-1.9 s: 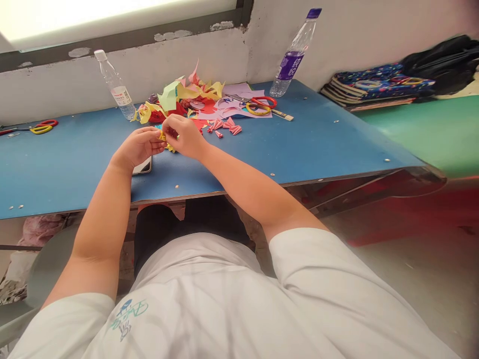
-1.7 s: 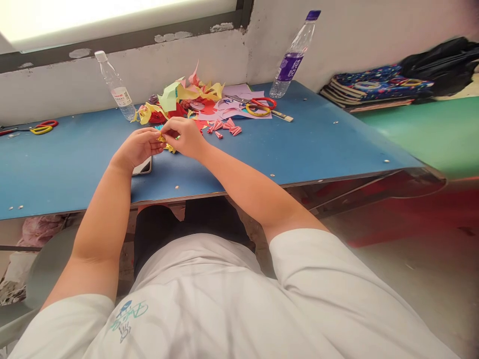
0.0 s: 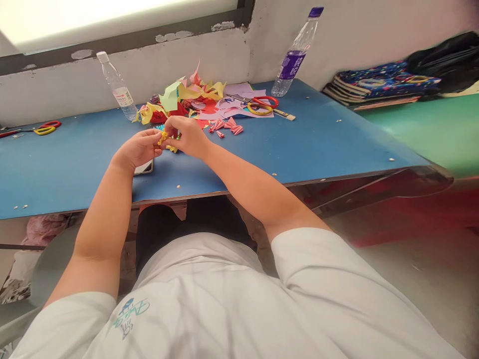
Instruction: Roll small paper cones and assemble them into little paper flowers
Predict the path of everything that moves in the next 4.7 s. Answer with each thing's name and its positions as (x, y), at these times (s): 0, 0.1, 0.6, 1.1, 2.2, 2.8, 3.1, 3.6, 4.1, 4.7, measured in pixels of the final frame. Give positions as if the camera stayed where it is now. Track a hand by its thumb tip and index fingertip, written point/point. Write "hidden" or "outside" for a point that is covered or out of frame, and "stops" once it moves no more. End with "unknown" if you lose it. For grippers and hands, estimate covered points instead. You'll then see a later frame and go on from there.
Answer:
left hand: (166, 133)/(162, 136) (166, 134)/(162, 136) (167, 134)/(160, 137) (166, 132)/(163, 130) (164, 137)/(162, 138) (164, 135)/(156, 136) (164, 137)/(159, 135) (169, 140)/(161, 140) (170, 138)/(161, 139) (172, 142)/(165, 144)
right hand: (158, 141)/(165, 136) (157, 139)/(165, 136) (157, 137)/(163, 138) (169, 135)/(160, 132) (170, 138)/(166, 136) (165, 137)/(164, 130) (164, 136)/(166, 132) (165, 140)/(166, 139) (159, 137)/(166, 134) (162, 142)/(172, 137)

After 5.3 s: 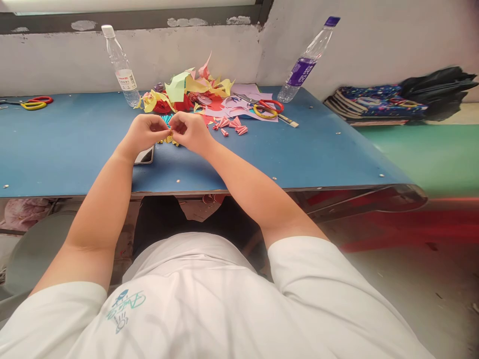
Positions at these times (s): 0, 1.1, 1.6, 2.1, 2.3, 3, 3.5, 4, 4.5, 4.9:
left hand: (173, 135)/(165, 134) (173, 133)/(167, 133) (174, 127)/(166, 129) (173, 122)/(164, 122) (172, 121)/(164, 123) (170, 125)/(166, 125) (171, 129)/(166, 128) (170, 127)/(172, 124) stops
right hand: (171, 135)/(169, 130) (173, 131)/(171, 131) (162, 128)/(170, 126) (165, 121)/(170, 123) (160, 122)/(170, 127) (168, 130)/(170, 131) stops

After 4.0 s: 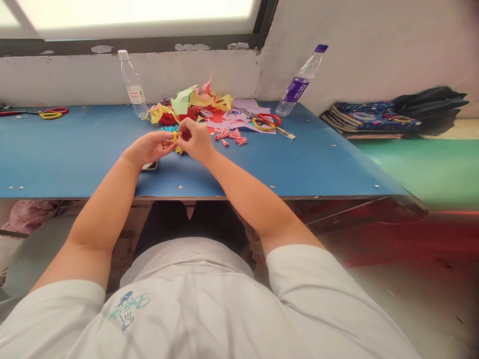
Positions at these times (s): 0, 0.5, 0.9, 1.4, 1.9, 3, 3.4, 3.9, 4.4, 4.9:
yellow paper cone flower: (176, 137) (174, 139) (173, 141) (174, 142) (174, 139) (162, 122) (167, 127) (170, 128) (167, 129) (165, 126)
left hand: (175, 137)/(177, 134) (176, 136)/(173, 135) (175, 137)/(175, 135) (175, 138)/(177, 137) (175, 136)/(177, 135) (166, 120)/(159, 123) (162, 120)/(159, 121) (170, 131)/(165, 126) (172, 130)/(166, 129) (167, 126)/(161, 125)
right hand: (176, 139)/(178, 137) (178, 140)/(175, 141) (176, 140)/(176, 140) (176, 140)/(179, 141) (166, 139)/(178, 135) (175, 146)/(171, 143) (172, 147)/(166, 148) (173, 143)/(171, 146) (173, 143)/(168, 143) (170, 129)/(172, 128)

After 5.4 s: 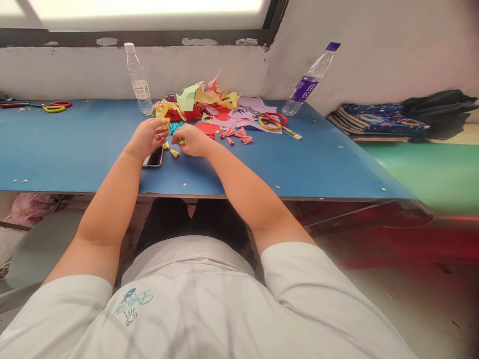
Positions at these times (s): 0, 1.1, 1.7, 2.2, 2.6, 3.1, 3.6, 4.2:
yellow paper cone flower: (164, 126) (169, 133) (170, 130) (168, 132) (170, 132) stops
left hand: (168, 122)/(163, 122) (176, 129)/(171, 126) (178, 126)/(172, 126) (175, 127)/(173, 127) (177, 127)/(171, 125) (176, 133)/(170, 131) (169, 133)/(165, 131) (173, 135)/(169, 131)
right hand: (183, 146)/(171, 147) (173, 136)/(171, 138) (166, 131)/(174, 128) (166, 131)/(175, 130) (163, 128)/(172, 124) (163, 130)/(171, 125) (163, 127)/(172, 122) (169, 131)/(170, 128)

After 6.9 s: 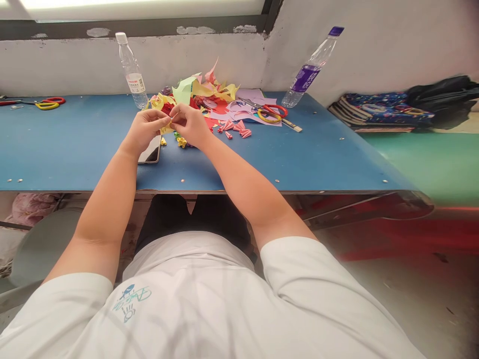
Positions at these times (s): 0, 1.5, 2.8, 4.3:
left hand: (175, 122)/(164, 121) (166, 120)/(166, 109) (170, 124)/(167, 120) (169, 121)/(168, 116)
right hand: (159, 120)/(166, 119) (171, 121)/(172, 122) (166, 128)/(172, 127) (159, 124)/(171, 119)

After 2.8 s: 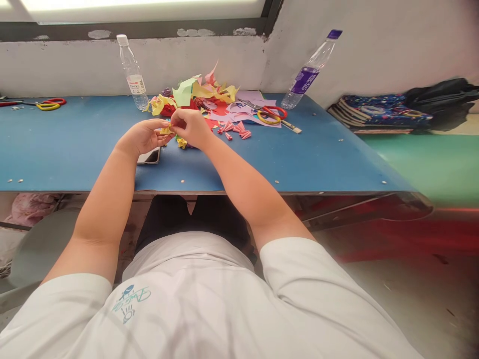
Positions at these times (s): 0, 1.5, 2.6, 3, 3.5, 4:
right hand: (166, 129)/(172, 128) (160, 125)/(171, 121) (171, 125)/(168, 125) (163, 122)/(164, 115) stops

